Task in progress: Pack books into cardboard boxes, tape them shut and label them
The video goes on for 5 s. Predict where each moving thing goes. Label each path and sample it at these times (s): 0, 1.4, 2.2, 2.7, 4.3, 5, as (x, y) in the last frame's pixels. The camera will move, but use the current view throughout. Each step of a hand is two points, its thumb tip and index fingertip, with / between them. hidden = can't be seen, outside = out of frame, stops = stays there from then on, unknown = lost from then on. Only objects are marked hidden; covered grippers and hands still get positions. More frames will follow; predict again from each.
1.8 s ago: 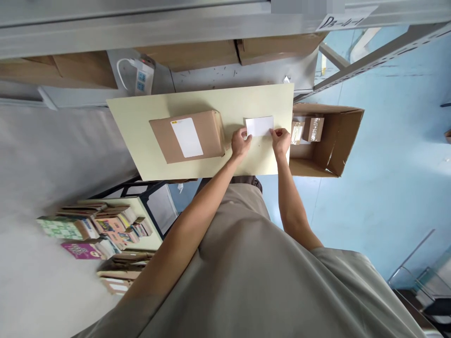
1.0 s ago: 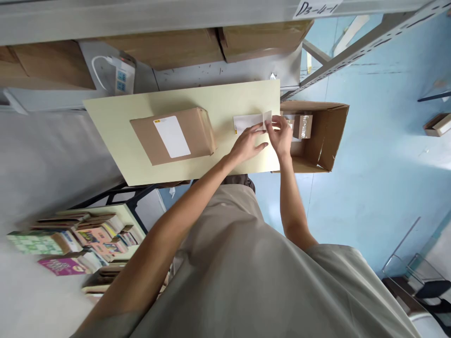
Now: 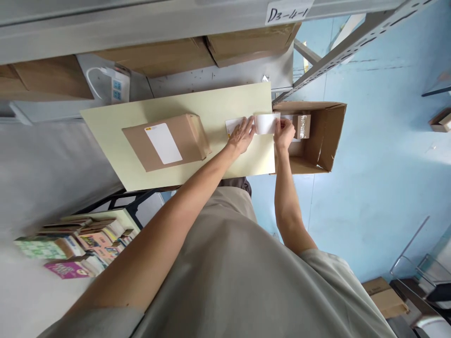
white shipping label with yellow corner: (267, 123) (159, 166) (68, 185) (18, 207) (47, 201) (116, 176)
left hand: (254, 146)/(258, 125) (140, 200)/(149, 198) (47, 216)/(58, 214) (32, 220)/(50, 214) (46, 145)/(56, 153) (84, 186)/(105, 182)
right hand: (279, 118)/(275, 122) (175, 150)/(195, 154) (76, 170)/(118, 165) (10, 227)/(44, 216) (30, 208)/(74, 206) (110, 198)/(115, 194)

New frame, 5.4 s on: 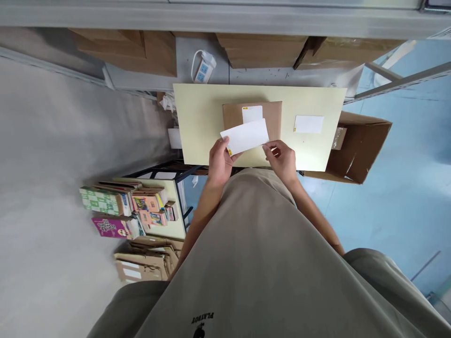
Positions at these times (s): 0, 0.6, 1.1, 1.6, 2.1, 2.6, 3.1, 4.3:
white shipping label with yellow corner: (245, 136) (252, 138) (251, 142) (251, 142) (254, 127) (254, 122) stops
left hand: (228, 134)/(232, 137) (240, 139)/(244, 137) (243, 146)/(241, 145) (245, 146)/(242, 144) (244, 127)/(244, 134) (245, 123)/(247, 128) (249, 120)/(247, 128) (249, 123)/(249, 128)
right hand: (263, 146)/(263, 150) (263, 144)/(268, 149) (258, 147)/(264, 152) (255, 144)/(260, 145) (259, 123)/(266, 121) (261, 117)/(263, 115) (259, 116)/(263, 110) (261, 126)/(264, 126)

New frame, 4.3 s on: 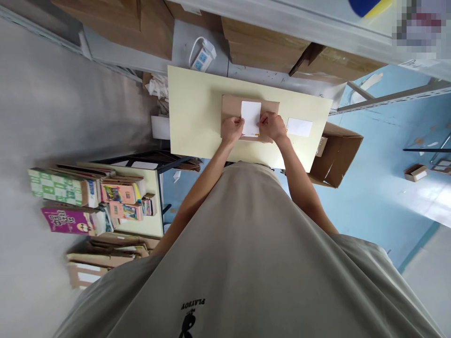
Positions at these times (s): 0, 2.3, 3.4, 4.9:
white shipping label with yellow corner: (251, 119) (247, 120) (248, 120) (324, 155)
small taped cardboard box: (250, 118) (250, 118) (245, 119) (292, 157)
left hand: (245, 119)/(244, 123) (239, 134)/(234, 132) (237, 134)/(232, 134) (301, 164)/(297, 156)
right hand: (256, 123)/(259, 124) (238, 121)/(247, 119) (255, 139)/(257, 143) unknown

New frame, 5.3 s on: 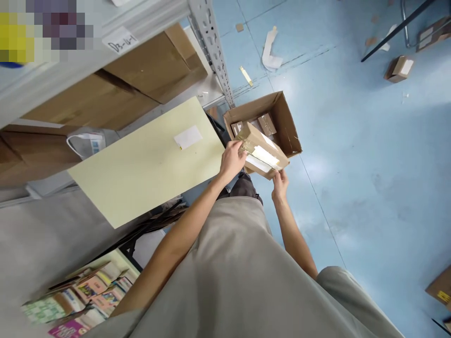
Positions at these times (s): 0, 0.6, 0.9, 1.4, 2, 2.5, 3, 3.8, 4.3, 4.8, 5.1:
small taped cardboard box: (262, 150) (278, 126) (255, 131) (255, 131) (255, 131) hidden hidden hidden hidden hidden hidden
green and white checkered book: (44, 310) (44, 310) (44, 310) (44, 310) (44, 310) (44, 310) (44, 310) (44, 310) (44, 310) (42, 313) outside
left hand: (243, 151)/(244, 142) (271, 117)/(272, 102) (252, 144)/(254, 135) (225, 165)/(228, 161) (135, 229)/(143, 214) outside/(84, 330) outside/(101, 332) unknown
right hand: (275, 169)/(274, 163) (284, 143)/(285, 141) (277, 149)/(279, 148) (258, 139)/(260, 138) (114, 209)/(121, 189) (50, 337)/(59, 314) outside/(82, 322) (117, 297)/(121, 292) (40, 311)/(43, 299) (27, 321)/(36, 308) outside

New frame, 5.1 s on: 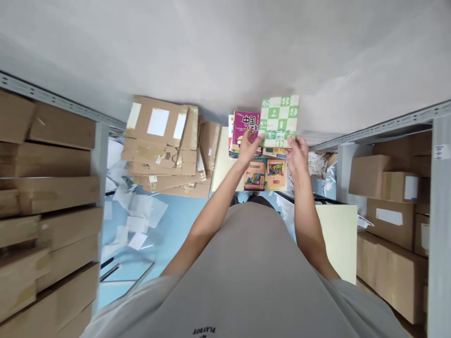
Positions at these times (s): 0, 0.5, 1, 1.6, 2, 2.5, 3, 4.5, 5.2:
green and white checkered book: (279, 121) (195, 128) (188, 125) (283, 177) (356, 241) (344, 269) (357, 276) (366, 279) (381, 279)
left hand: (263, 133)/(256, 127) (180, 128)/(180, 123) (176, 139)/(173, 135) (275, 172)/(275, 173) (360, 244)/(349, 232) (349, 268)/(353, 276) (361, 278)/(344, 258) (376, 282)/(356, 265) (379, 298)/(371, 282)
right hand: (288, 136)/(290, 137) (197, 139)/(203, 136) (189, 133)/(194, 130) (287, 195)/(289, 187) (364, 266)/(357, 248) (349, 276)/(360, 267) (372, 293)/(356, 278) (388, 302)/(370, 279) (380, 296)/(370, 273)

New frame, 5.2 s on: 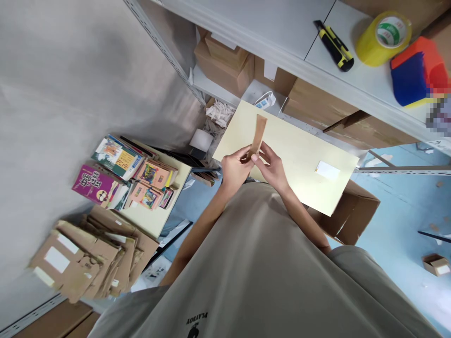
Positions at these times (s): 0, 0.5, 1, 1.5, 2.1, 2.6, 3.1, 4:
green and white checkered book: (259, 136) (261, 146) (258, 150) (259, 146) (255, 148) (257, 143) (275, 140) (240, 125)
left hand: (263, 155)/(258, 148) (239, 150)/(237, 140) (243, 157)/(238, 150) (242, 152)/(233, 144) (241, 145)/(238, 154) (250, 148)/(249, 136) (269, 157)/(275, 145) (219, 142)/(224, 139)
right hand: (252, 156)/(252, 144) (271, 153)/(264, 146) (265, 159)/(265, 149) (272, 154)/(273, 135) (283, 140)/(266, 152) (271, 146)/(269, 148) unknown

